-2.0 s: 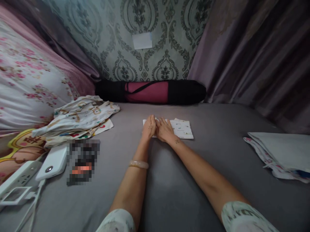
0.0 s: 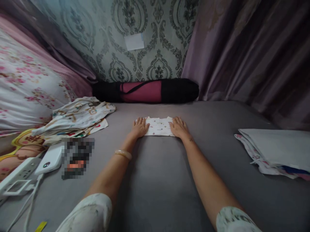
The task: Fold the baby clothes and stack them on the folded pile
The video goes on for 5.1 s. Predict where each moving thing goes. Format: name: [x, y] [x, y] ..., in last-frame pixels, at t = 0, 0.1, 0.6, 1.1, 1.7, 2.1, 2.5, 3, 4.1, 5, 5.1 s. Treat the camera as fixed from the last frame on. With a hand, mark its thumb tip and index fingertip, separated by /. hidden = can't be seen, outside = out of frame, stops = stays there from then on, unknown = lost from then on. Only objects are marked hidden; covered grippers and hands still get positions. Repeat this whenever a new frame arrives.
white baby garment with small print: [159, 126] [159, 126] [159, 127] [159, 126] [165, 115] [164, 138] [161, 137] [161, 136] [161, 136] [158, 136] [159, 136]
left hand: [148, 124]/[145, 119] [148, 124]/[145, 119] [142, 122]/[144, 120] [144, 119]/[143, 118] [139, 114]/[143, 111] [132, 137]/[144, 136] [154, 128]/[158, 124] [155, 130]/[157, 127] [152, 131]/[148, 124] [138, 123]/[139, 120] [135, 122]/[137, 119]
right hand: [170, 123]/[173, 119] [172, 123]/[173, 118] [175, 121]/[175, 117] [175, 121]/[175, 118] [188, 116]/[184, 114] [188, 135]/[180, 132] [162, 129]/[160, 123] [158, 132]/[158, 125] [174, 132]/[178, 125] [158, 131]/[161, 124] [154, 132]/[158, 125]

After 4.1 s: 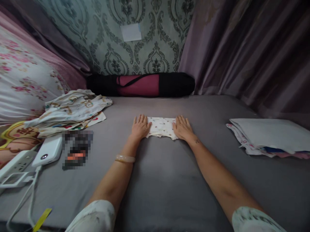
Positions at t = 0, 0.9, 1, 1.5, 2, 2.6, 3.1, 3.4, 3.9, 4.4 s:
left hand: [151, 123]/[148, 117] [138, 115]/[138, 113] [135, 114]/[136, 111] [133, 114]/[135, 112] [133, 113]/[135, 112] [144, 114]/[147, 112] [155, 124]/[155, 120] [158, 125]/[156, 120] [156, 126]/[155, 120] [149, 123]/[144, 117]
right hand: [173, 123]/[176, 117] [157, 123]/[160, 117] [154, 124]/[157, 117] [144, 124]/[148, 117] [135, 123]/[141, 116] [151, 122]/[154, 115] [157, 125]/[159, 119] [161, 125]/[163, 119] [163, 125]/[167, 119] [168, 122]/[176, 118]

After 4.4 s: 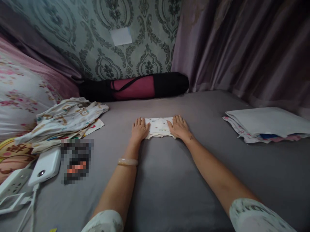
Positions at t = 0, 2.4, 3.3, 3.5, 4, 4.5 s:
white baby garment with small print: [160, 127] outside [308, 117] outside [265, 121] [265, 121]
left hand: [149, 124]/[143, 119] [260, 109]/[254, 104] [256, 126]/[242, 117] [249, 129]/[241, 121] [204, 129]/[205, 130] [169, 124]/[170, 125]
right hand: [168, 122]/[175, 117] outside outside [292, 113]/[295, 113] [244, 114]/[246, 110] unknown

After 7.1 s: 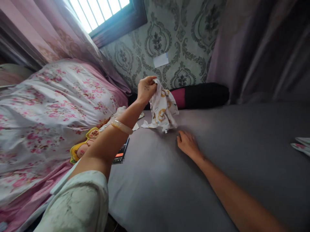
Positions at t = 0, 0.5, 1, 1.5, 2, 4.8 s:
lion-print long-sleeved baby shirt: [162, 108] [182, 112] [183, 111] [206, 123] [219, 139] [192, 108]
left hand: [158, 84]/[159, 77] [185, 84]/[190, 78] [177, 84]/[179, 81] [188, 106]/[185, 107] [197, 124]/[196, 130] [161, 80]/[163, 83]
right hand: [179, 136]/[177, 134] [170, 132]/[169, 118] unknown

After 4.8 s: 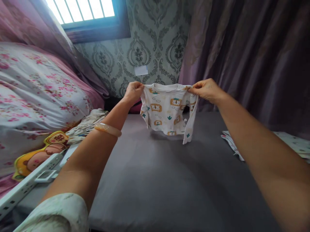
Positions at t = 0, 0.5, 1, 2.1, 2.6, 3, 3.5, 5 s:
lion-print long-sleeved baby shirt: [166, 110] [169, 110] [169, 151] [163, 146] [163, 145] [163, 145] [164, 145] [159, 145]
left hand: [143, 87]/[145, 89] [136, 79]/[137, 78] [139, 98]/[138, 101] [149, 123]/[147, 124] [150, 122]/[150, 120] [165, 126]/[165, 127] [168, 128]/[168, 126] [178, 129]/[180, 128]
right hand: [184, 88]/[187, 90] [192, 88]/[193, 92] [189, 103]/[193, 109] [173, 124]/[176, 125] [171, 124]/[170, 123] [168, 123]/[168, 124] [172, 121]/[171, 120] [211, 129]/[211, 130]

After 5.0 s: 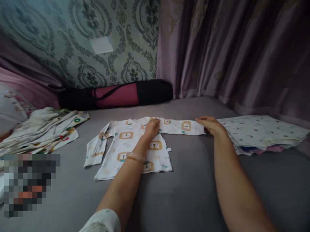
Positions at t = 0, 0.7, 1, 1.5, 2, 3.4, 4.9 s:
lion-print long-sleeved baby shirt: [137, 146] [136, 146] [136, 146] [136, 146] [136, 146] [141, 142] [145, 139]
left hand: [158, 123]/[161, 121] [162, 124]/[161, 120] [163, 125]/[161, 120] [163, 125]/[161, 120] [160, 125]/[159, 119] [109, 139]/[108, 141] [64, 135]/[67, 135]
right hand: [195, 120]/[196, 120] [202, 117]/[202, 114] [200, 120]/[200, 116] [181, 119]/[179, 115] [164, 126]/[164, 120] [185, 121]/[188, 121] [109, 130]/[113, 124]

